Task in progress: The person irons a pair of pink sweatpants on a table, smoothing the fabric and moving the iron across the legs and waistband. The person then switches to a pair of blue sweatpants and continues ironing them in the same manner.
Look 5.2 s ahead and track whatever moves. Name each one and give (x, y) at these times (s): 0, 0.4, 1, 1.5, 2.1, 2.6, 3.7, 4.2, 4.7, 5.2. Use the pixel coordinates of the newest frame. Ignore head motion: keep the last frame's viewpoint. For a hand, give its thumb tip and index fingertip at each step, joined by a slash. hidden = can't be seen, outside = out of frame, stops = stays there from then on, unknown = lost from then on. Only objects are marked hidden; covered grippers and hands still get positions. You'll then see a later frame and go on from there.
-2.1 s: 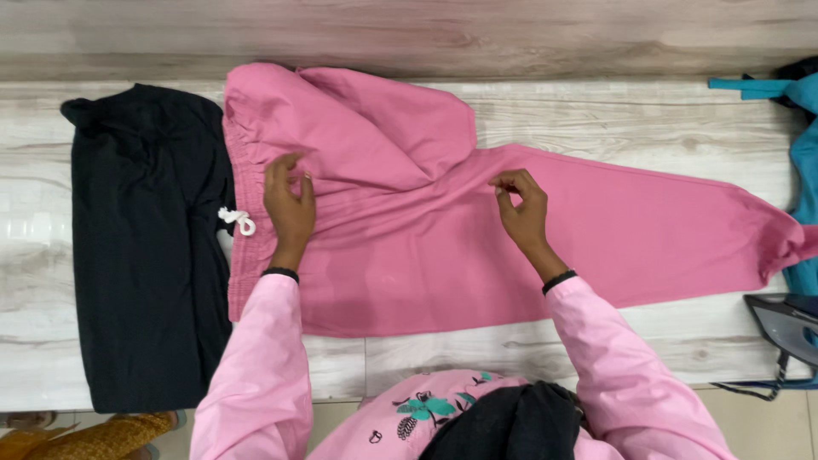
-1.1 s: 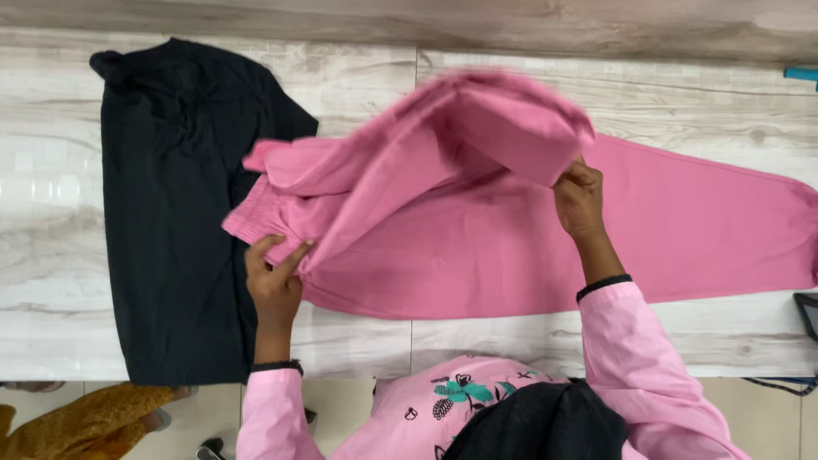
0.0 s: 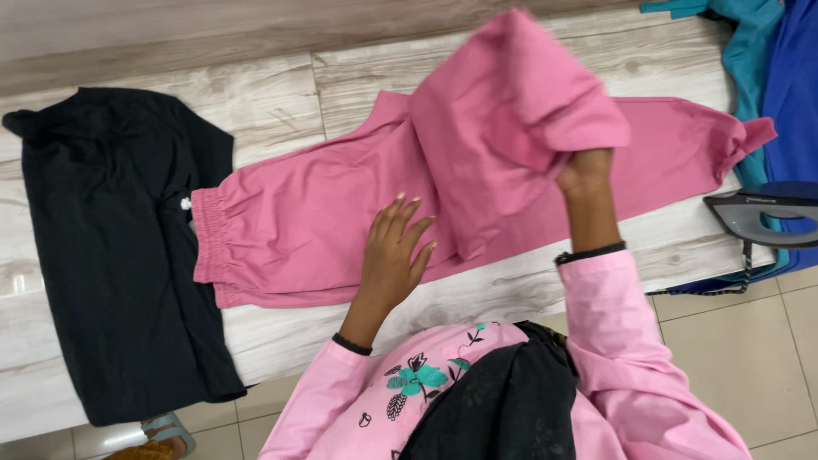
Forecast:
pink sweatpants: (454, 192) (462, 184) (462, 180) (459, 178) (447, 185) (452, 179) (439, 179) stops
gray and black iron: (773, 215) (773, 215) (773, 215) (773, 215) (773, 215) (773, 215) outside (609, 188) (642, 168) (696, 167)
left hand: (435, 248)/(430, 216) (420, 263)/(414, 222) (434, 267)/(440, 232) (420, 244)/(398, 208) (242, 282)/(199, 293) (220, 269)/(182, 271) (393, 246)/(381, 223) (423, 234)/(408, 207) (436, 232)/(419, 202) (437, 236)/(419, 205)
right hand: (585, 116)/(571, 100) (701, 161)/(681, 157) (711, 150)/(754, 152) (462, 214)/(466, 176) (455, 224)/(474, 187) (451, 218)/(469, 184) (783, 207)/outside (598, 191)/(615, 173) (636, 158)/(656, 141) (689, 153)/(717, 132)

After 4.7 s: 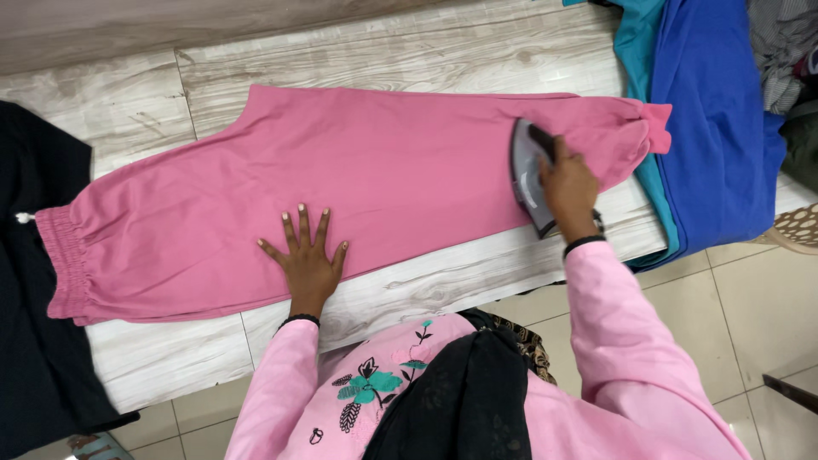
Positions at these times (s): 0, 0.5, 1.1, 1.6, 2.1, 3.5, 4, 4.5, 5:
gray and black iron: (537, 175) (578, 172) (577, 162) (421, 189) (407, 189) (254, 229) (228, 200) (324, 138) (390, 230)
left hand: (347, 242)/(326, 210) (347, 246)/(326, 214) (341, 253)/(324, 224) (325, 264)/(305, 234) (318, 269)/(299, 240) (287, 272)/(281, 288) (277, 276)/(272, 292) stops
right hand: (539, 161)/(556, 145) (585, 156)/(608, 136) (578, 140)/(597, 123) (420, 181)/(423, 151) (396, 182)/(401, 154) (234, 239)/(212, 209) (202, 203)/(183, 173) (304, 130)/(307, 99) (384, 226)/(383, 195)

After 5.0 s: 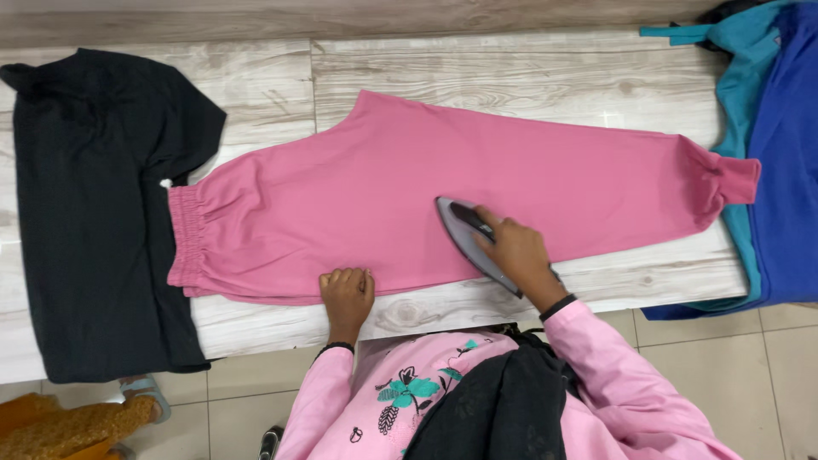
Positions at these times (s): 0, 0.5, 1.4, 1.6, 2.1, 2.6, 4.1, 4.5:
pink sweatpants: (428, 194) (428, 194) (428, 194) (428, 194) (435, 190) (398, 213) (418, 168) (419, 168)
gray and black iron: (478, 241) (637, 208) (777, 234) outside (807, 279) stops
left hand: (368, 269)/(362, 285) (372, 269)/(367, 284) (374, 265)/(349, 268) (343, 271)/(293, 290) (246, 246)/(257, 239) (83, 273)/(89, 241) (339, 217)/(313, 190) (342, 233)/(327, 212)
right hand: (477, 237)/(480, 207) (626, 188)/(645, 175) (746, 257)/(769, 233) (763, 271)/(816, 254) (701, 273)/(733, 290) (700, 192)/(698, 176) (691, 176)/(742, 186) (701, 137)/(705, 142)

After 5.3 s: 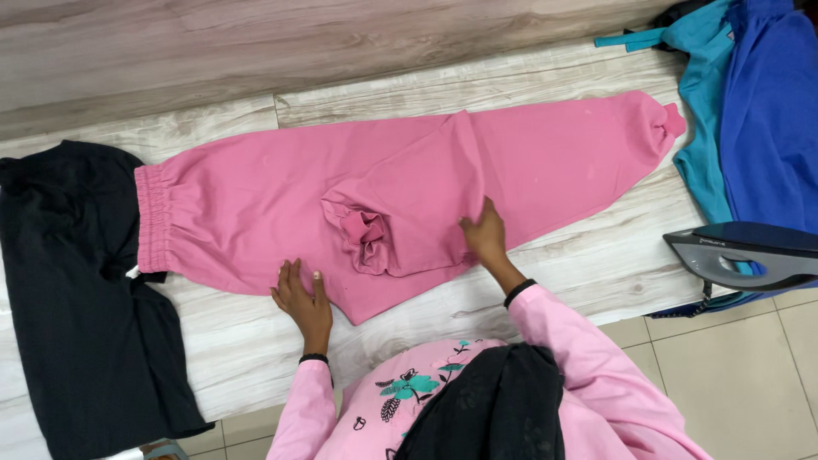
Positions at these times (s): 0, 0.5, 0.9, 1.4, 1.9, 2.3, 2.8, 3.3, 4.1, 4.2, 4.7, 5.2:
pink sweatpants: (390, 204) (399, 200) (372, 199) stops
gray and black iron: (744, 256) (744, 256) (744, 256) (561, 203) (380, 202) (377, 191) (395, 152) (472, 148) (624, 155) (628, 153) (672, 132) (680, 124)
left hand: (316, 274)/(297, 261) (282, 302)/(268, 295) (271, 300)/(240, 308) (352, 260)/(336, 238) (352, 258)/(334, 234) (354, 259)/(334, 235) (397, 244)/(377, 216) (394, 243)/(379, 218) (405, 230)/(392, 208) (421, 221)/(404, 201) (496, 214)/(487, 182) (495, 213)/(487, 181)
right hand: (457, 219)/(475, 195) (453, 277)/(441, 257) (697, 278)/(765, 291) (570, 218)/(586, 197) (380, 204)/(373, 179) (380, 188)/(374, 160) (393, 147)/(394, 119) (464, 138)/(474, 112) (608, 138)/(626, 117) (610, 135)/(628, 114) (654, 119)/(676, 98) (672, 111)/(696, 92)

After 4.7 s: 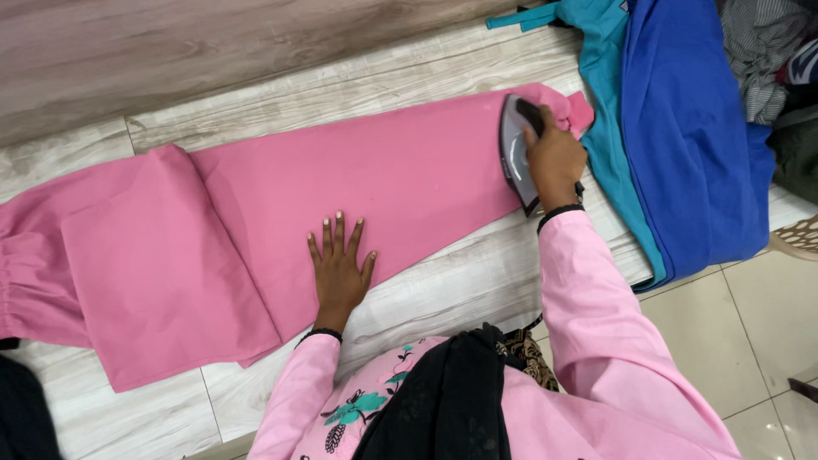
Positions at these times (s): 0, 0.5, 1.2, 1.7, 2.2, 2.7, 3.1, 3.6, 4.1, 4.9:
gray and black iron: (524, 151) (536, 140) (531, 154) (534, 146) (350, 202) (455, 176) (404, 232) (432, 219) (387, 218) (274, 281)
left hand: (375, 252)/(359, 219) (373, 251)/(360, 218) (420, 209)/(408, 170) (410, 215)/(398, 173) (328, 240)/(283, 176) (326, 251)/(281, 179) (353, 283)/(320, 232) (345, 282)/(316, 243) (324, 321)/(303, 292) (225, 261)/(212, 228)
right hand: (520, 132)/(538, 108) (538, 121)/(559, 100) (534, 135)/(554, 112) (533, 125)/(555, 103) (344, 187)/(347, 153) (448, 155)/(461, 130) (399, 223)/(405, 192) (417, 199)/(429, 173) (372, 205)/(379, 177) (264, 270)/(261, 237)

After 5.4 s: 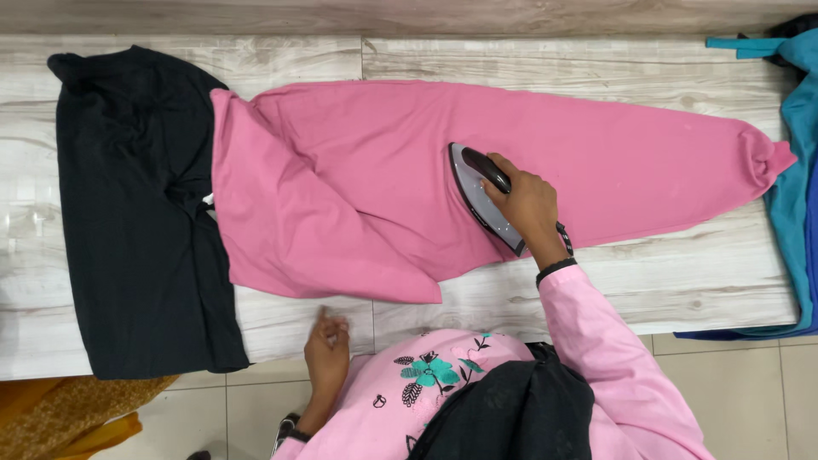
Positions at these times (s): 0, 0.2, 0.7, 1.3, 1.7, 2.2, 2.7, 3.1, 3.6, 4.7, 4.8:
pink sweatpants: (435, 181) (435, 181) (456, 167) (446, 188) (437, 180) (421, 175) stops
gray and black iron: (487, 195) (482, 199) (431, 200) (378, 209) (332, 214) (297, 180) (296, 153) (297, 141) (337, 125) (471, 132) (486, 143)
left hand: (339, 320)/(319, 298) (334, 300)/(336, 291) (353, 223)/(332, 216) (289, 211)/(286, 172) (261, 209)/(239, 172) (249, 216)/(234, 176) (245, 181)/(224, 139) (260, 148)/(246, 107) (258, 151)/(249, 106) (338, 168)/(303, 107) (338, 168)/(303, 109)
right hand: (482, 184)/(493, 156) (474, 189)/(485, 158) (425, 197)/(428, 163) (371, 216)/(363, 182) (324, 226)/(308, 194) (286, 197)/(268, 162) (289, 157)/(284, 121) (291, 139)/(291, 100) (330, 115)/(337, 77) (470, 116)/(490, 88) (483, 125)/(505, 100)

